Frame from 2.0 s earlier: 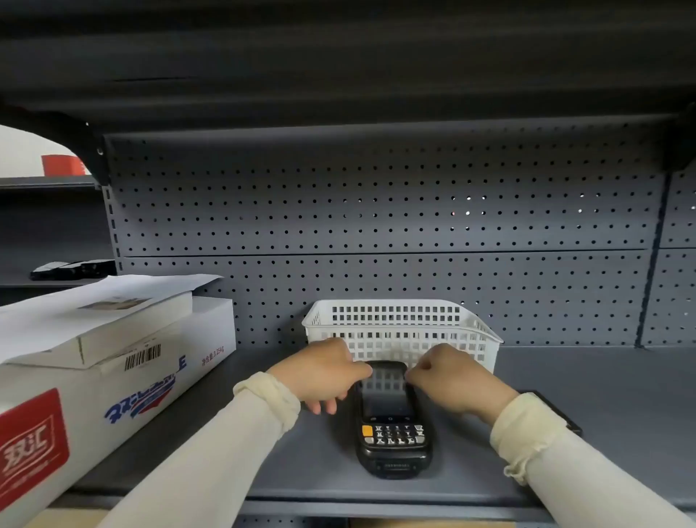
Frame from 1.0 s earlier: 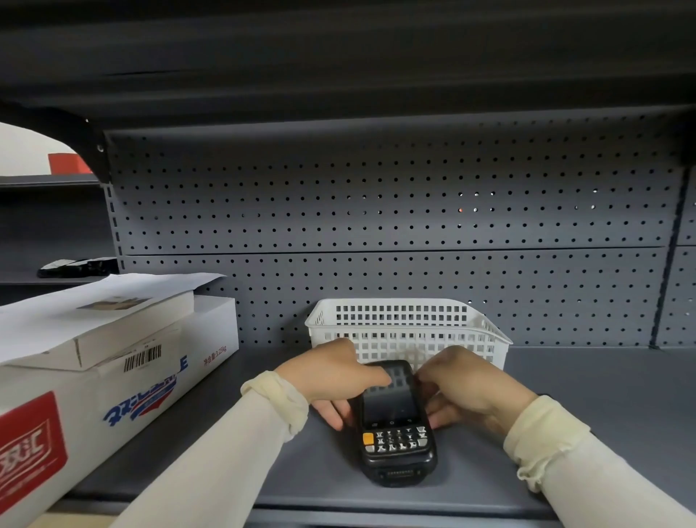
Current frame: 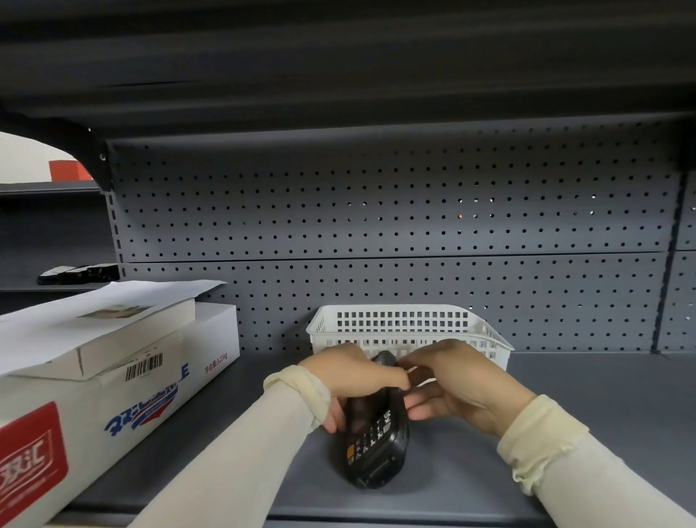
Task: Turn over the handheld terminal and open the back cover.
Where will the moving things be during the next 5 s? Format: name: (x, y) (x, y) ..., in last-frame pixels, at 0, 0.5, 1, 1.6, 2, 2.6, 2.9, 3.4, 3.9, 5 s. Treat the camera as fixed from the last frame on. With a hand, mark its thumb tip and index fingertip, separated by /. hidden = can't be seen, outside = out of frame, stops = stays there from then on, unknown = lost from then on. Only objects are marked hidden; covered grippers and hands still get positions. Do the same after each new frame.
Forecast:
black handheld terminal: (378, 422) (369, 416) (395, 408) (397, 418) (389, 425) (387, 441) stops
black back cover: hidden hidden (404, 409) (401, 418) (391, 425) (386, 435) stops
left hand: (413, 386)/(378, 388) (396, 372)/(384, 390) (390, 356)/(406, 380) (374, 369)/(391, 380) (358, 381)/(369, 394) (359, 398)/(339, 416) (360, 389)/(365, 380) (364, 387)/(365, 386) (358, 383)/(362, 389) (340, 395)/(370, 383)
right hand: (411, 361)/(393, 374) (394, 380)/(372, 398) (399, 372)/(379, 388) (397, 375)/(396, 383) (389, 373)/(397, 376) (393, 388)/(397, 399) (398, 390)/(391, 380) (394, 390)/(391, 392) (393, 389)/(394, 396) (425, 399)/(387, 395)

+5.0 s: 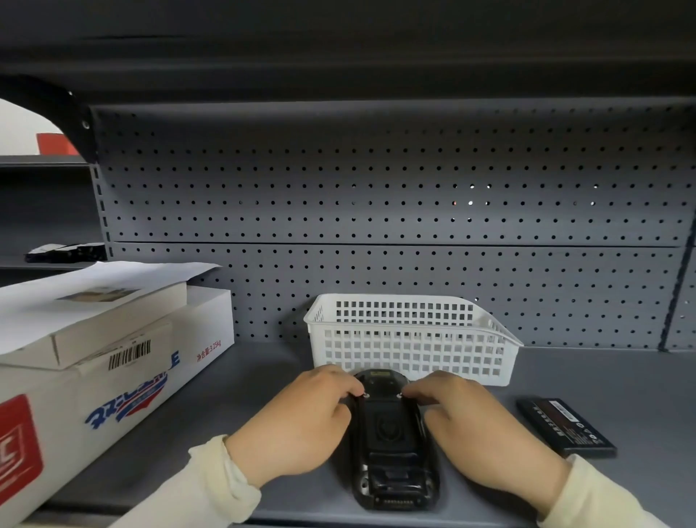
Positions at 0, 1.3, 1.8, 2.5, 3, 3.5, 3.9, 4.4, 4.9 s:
left hand: (341, 389)/(372, 377) (341, 384)/(365, 369) (349, 389)/(374, 374) (366, 397)/(376, 407) (359, 385)/(370, 365) (356, 388)/(363, 392) (357, 386)/(377, 395) (356, 389)/(383, 387) (356, 394)/(378, 396)
right hand: (431, 395)/(390, 390) (424, 396)/(390, 379) (403, 384)/(373, 367) (378, 374)/(387, 391) (432, 384)/(403, 378) (429, 388)/(393, 370) (428, 403)/(393, 399) (431, 409)/(396, 389) (404, 385)/(376, 367)

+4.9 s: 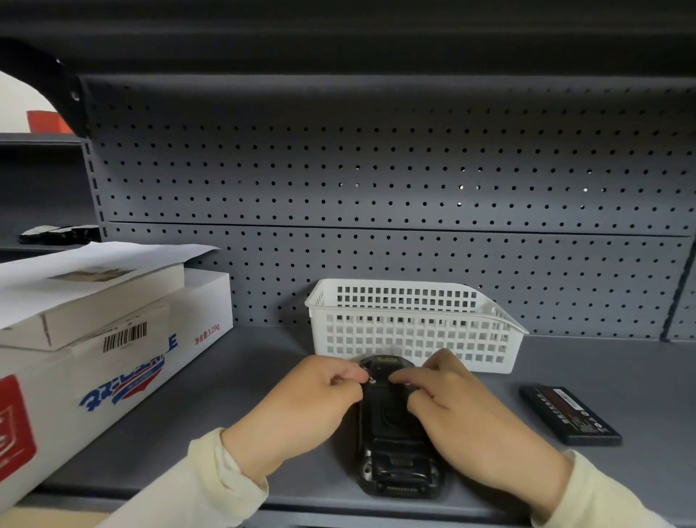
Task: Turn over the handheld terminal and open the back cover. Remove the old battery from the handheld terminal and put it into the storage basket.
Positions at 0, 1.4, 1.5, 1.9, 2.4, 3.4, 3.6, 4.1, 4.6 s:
black back cover: (394, 419) (349, 357) (333, 355) (298, 394) (299, 405) stops
left hand: (358, 379)/(382, 381) (332, 325)/(333, 309) (316, 326)/(318, 312) (286, 365)/(290, 359) (289, 377)/(286, 378) (403, 454)/(398, 377) (400, 464)/(395, 374) (400, 465)/(394, 381) (390, 446)/(394, 367)
right hand: (408, 371)/(379, 353) (371, 329)/(367, 313) (357, 327)/(350, 314) (360, 334)/(345, 331) (384, 360)/(374, 354) (407, 391)/(381, 367) (397, 401)/(381, 375) (399, 394)/(387, 384) (410, 441)/(389, 385)

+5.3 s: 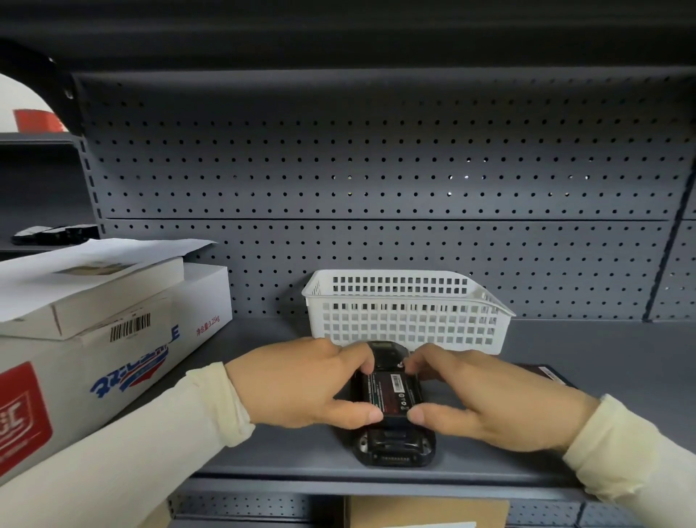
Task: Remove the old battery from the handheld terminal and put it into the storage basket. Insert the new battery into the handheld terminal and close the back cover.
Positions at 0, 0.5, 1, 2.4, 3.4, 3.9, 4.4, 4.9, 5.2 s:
black labelled battery: (393, 396) (389, 390) (391, 391) (362, 282) hidden hidden hidden hidden hidden
black labelled battery: (546, 379) (546, 379) (546, 379) (546, 379) (546, 379) (546, 379) (546, 379) (557, 389) (552, 386)
left hand: (381, 406)/(371, 364) (378, 399)/(369, 362) (389, 399)/(389, 362) (363, 288)/(347, 275) (347, 304)/(347, 311) (416, 241)/(392, 244) (560, 385)/(514, 366) (560, 417)/(497, 377) (556, 416)/(498, 377)
right hand: (405, 413)/(400, 370) (398, 417)/(381, 367) (407, 423)/(388, 375) (401, 269)/(397, 263) (436, 272)/(431, 268) (507, 296)/(497, 287) (550, 361)/(538, 347) (577, 420)/(545, 369) (573, 417)/(547, 367)

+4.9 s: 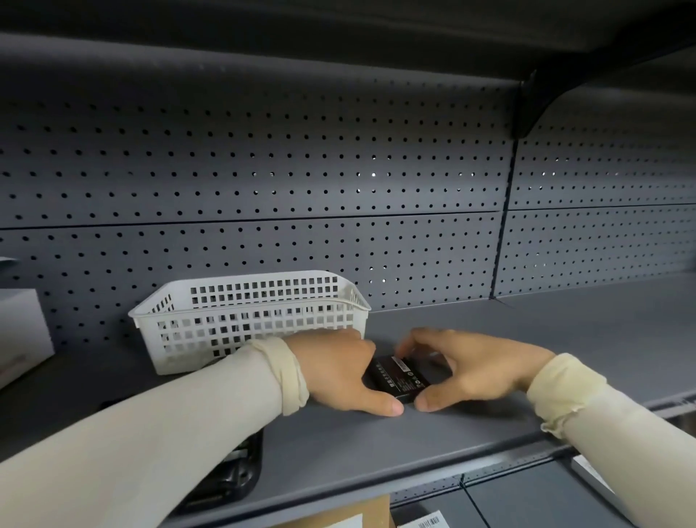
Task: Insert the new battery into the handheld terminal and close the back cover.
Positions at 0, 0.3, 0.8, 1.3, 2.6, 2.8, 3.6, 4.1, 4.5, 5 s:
black back cover: (131, 445) (131, 445) (131, 445) (131, 445) (131, 445) (131, 445) (141, 433) (147, 425) (149, 426) (209, 377)
black labelled battery: (398, 378) (395, 376) (358, 357) (239, 391) (216, 426) (212, 427) (211, 427) (204, 431) stops
left hand: (400, 405)/(355, 373) (397, 404)/(356, 373) (353, 383)/(336, 347) (218, 429)/(242, 365) (192, 457)/(223, 391) (189, 459)/(219, 395) (202, 441)/(221, 390) (99, 456)/(136, 388) (95, 479)/(139, 392) (149, 446)/(186, 344)
right hand: (412, 406)/(393, 359) (411, 403)/(396, 357) (370, 386)/(364, 336) (241, 427)/(245, 366) (224, 448)/(214, 409) (223, 451)/(216, 411) (219, 447)/(226, 418) (215, 447)/(217, 414) (219, 424)/(220, 406) (207, 331)/(201, 321)

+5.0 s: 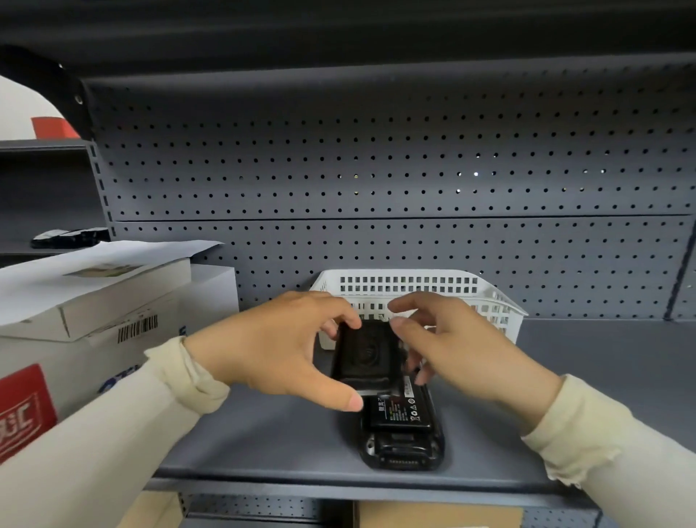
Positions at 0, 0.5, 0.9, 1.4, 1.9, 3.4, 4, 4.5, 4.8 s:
black back cover: (367, 357) (396, 379) (399, 382) (399, 388) (399, 395) stops
left hand: (362, 405)/(371, 324) (386, 361)/(391, 331) (383, 361)/(389, 338) (385, 367)/(393, 340) (382, 366)/(390, 337) (385, 384)/(384, 365) (382, 382)/(379, 365) (382, 382)/(379, 366) (383, 380)/(384, 364)
right hand: (388, 315)/(379, 306) (404, 341)/(401, 335) (406, 349)/(402, 342) (406, 354)/(402, 349) (404, 348)/(392, 339) (399, 375)/(403, 364) (399, 376)/(409, 367) (400, 374)/(411, 367) (402, 370)/(408, 362)

